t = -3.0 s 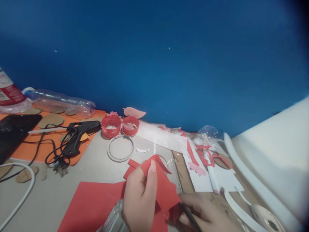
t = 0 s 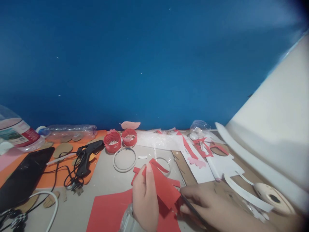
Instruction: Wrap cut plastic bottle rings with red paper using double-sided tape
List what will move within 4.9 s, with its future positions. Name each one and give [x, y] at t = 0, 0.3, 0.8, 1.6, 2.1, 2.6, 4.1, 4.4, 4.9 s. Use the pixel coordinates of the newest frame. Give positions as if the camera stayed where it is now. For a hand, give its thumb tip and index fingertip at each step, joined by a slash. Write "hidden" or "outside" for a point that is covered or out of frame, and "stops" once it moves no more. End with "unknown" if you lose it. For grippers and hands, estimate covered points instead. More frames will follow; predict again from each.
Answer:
black-handled scissors: [185, 200] [186, 202] [186, 202] [186, 200] [187, 201] [186, 201] [187, 201] [187, 200] [192, 181]
left hand: [147, 167]/[148, 166] [149, 164]/[150, 165] [150, 163]/[155, 168] [151, 162]/[158, 170] [152, 163]/[162, 172] [151, 162]/[160, 172] [153, 163]/[160, 170] [153, 163]/[157, 168] [161, 166]/[165, 175]
right hand: [178, 202]/[191, 219] [177, 201]/[191, 218] [181, 201]/[188, 218] [178, 200]/[187, 218] [180, 200]/[188, 219] [180, 199]/[186, 218] [180, 200]/[189, 221] [179, 198]/[191, 217] [186, 210]/[181, 193]

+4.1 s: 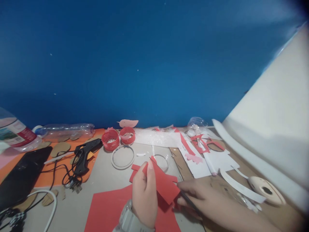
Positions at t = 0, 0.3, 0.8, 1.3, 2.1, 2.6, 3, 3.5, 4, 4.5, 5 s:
black-handled scissors: [183, 195] [183, 194] [187, 176] [197, 165] [197, 158] [196, 155] [194, 159] [192, 166] stops
short red paper rectangle: [163, 182] [163, 182] [164, 184] [173, 175] [170, 169] [157, 158] [152, 151] [144, 142] [143, 163] [135, 159] [135, 159]
long wide red paper strip: hidden hidden [159, 188] [159, 188] [159, 188] [159, 188] [159, 188] [159, 188] [159, 188] [159, 188] [147, 191]
left hand: [150, 160]/[158, 167] [150, 160]/[155, 164] [158, 162]/[162, 171] [165, 167]/[164, 172] [161, 172]/[156, 160] [148, 165]/[145, 155] unknown
right hand: [177, 194]/[185, 214] [176, 193]/[187, 211] [182, 203]/[178, 188] [180, 171]/[184, 173] unknown

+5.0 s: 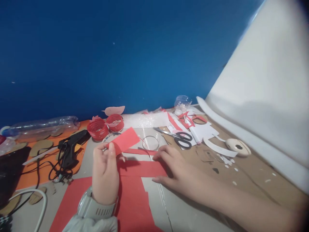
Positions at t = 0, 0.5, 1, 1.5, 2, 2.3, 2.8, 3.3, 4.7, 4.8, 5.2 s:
short red paper rectangle: [125, 141] [127, 144] [115, 142] [128, 144] [126, 149] [125, 152] [125, 153] [113, 150] [150, 182] [149, 183] [148, 151]
long wide red paper strip: [141, 169] [142, 173] [142, 169] [158, 135] [161, 144] [156, 143] [152, 148] [145, 149] [171, 217] [170, 217] [170, 210]
narrow curved red paper offcut: hidden hidden hidden [146, 149] [148, 142] stops
left hand: [114, 144]/[114, 147] [125, 145]/[118, 143] [116, 143]/[121, 158] [126, 147]/[132, 144] unknown
right hand: [157, 176]/[156, 163] [156, 177]/[158, 168] [158, 166]/[153, 154] [170, 140]/[165, 140] [175, 138]/[173, 143] [176, 136]/[179, 146] [174, 139]/[174, 146] [167, 145]/[165, 146] [154, 182]/[159, 186] [155, 181]/[162, 188] [156, 166]/[167, 176]

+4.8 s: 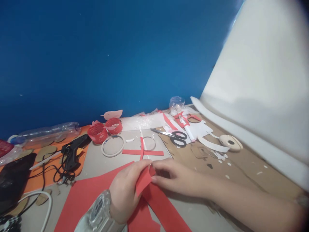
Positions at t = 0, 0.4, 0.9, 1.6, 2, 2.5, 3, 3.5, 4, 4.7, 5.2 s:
short red paper rectangle: [144, 180] [144, 150] [137, 146] [133, 149] [131, 151] [133, 151] [139, 151] [140, 148] [138, 151] stops
long wide red paper strip: [167, 211] [167, 206] [170, 194] [172, 184] [171, 183] [175, 178] [178, 191] [176, 190] [177, 191] stops
left hand: [143, 171]/[149, 162] [151, 164]/[144, 178] [145, 159]/[141, 175] [144, 157]/[147, 175] [144, 157]/[148, 177] [146, 160]/[147, 181] [150, 163]/[148, 182] [148, 160]/[146, 178] [148, 160]/[146, 179] [150, 162]/[145, 180] [150, 161]/[147, 180]
right hand: [151, 177]/[157, 183] [151, 164]/[161, 172] [153, 161]/[159, 170] [157, 155]/[160, 166] [157, 153]/[161, 164] [158, 150]/[161, 160] [155, 154]/[158, 163] [155, 154]/[159, 164] [155, 156]/[159, 166] [157, 150]/[158, 162] [155, 153]/[158, 164]

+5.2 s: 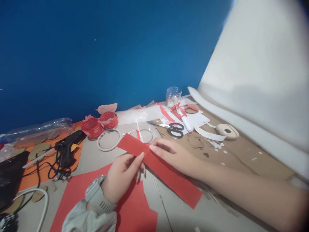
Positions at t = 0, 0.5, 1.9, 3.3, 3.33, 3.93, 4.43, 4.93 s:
short red paper rectangle: [132, 146] [130, 144] [137, 144] [143, 142] [143, 143] [156, 122] [137, 157] [135, 159]
long wide red paper strip: [174, 179] [169, 173] [173, 188] [152, 200] [152, 200] [149, 167] [170, 204] [171, 210]
left hand: [145, 153]/[143, 171] [144, 152]/[141, 169] [147, 156]/[143, 171] [144, 155]/[137, 169] [144, 155]/[137, 169] [106, 138]/[108, 147] [115, 147]/[109, 140] [112, 145]/[110, 145]
right hand: [150, 145]/[153, 155] [150, 148]/[156, 157] [148, 149]/[154, 158] [148, 152]/[156, 160] [148, 152]/[156, 160] [155, 134]/[154, 141] [151, 170]/[163, 171] [150, 171]/[162, 173]

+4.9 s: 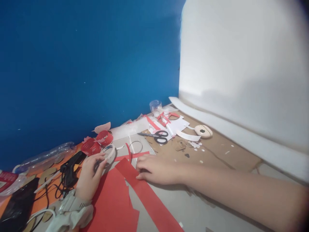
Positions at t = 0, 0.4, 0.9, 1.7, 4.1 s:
short red paper rectangle: [126, 169] [126, 169] [123, 170] [122, 165] [107, 179]
long wide red paper strip: [155, 208] [155, 208] [152, 213] [145, 209] [127, 212]
thin white double-sided tape roll: [107, 157] [95, 154] [95, 154] hidden [92, 162]
left hand: [107, 160]/[106, 161] [95, 154]/[101, 159] [94, 154]/[99, 158] unknown
right hand: [137, 178]/[147, 178] [137, 179]/[143, 179] [136, 175]/[141, 179] [136, 169]/[140, 177] [135, 171]/[128, 166]

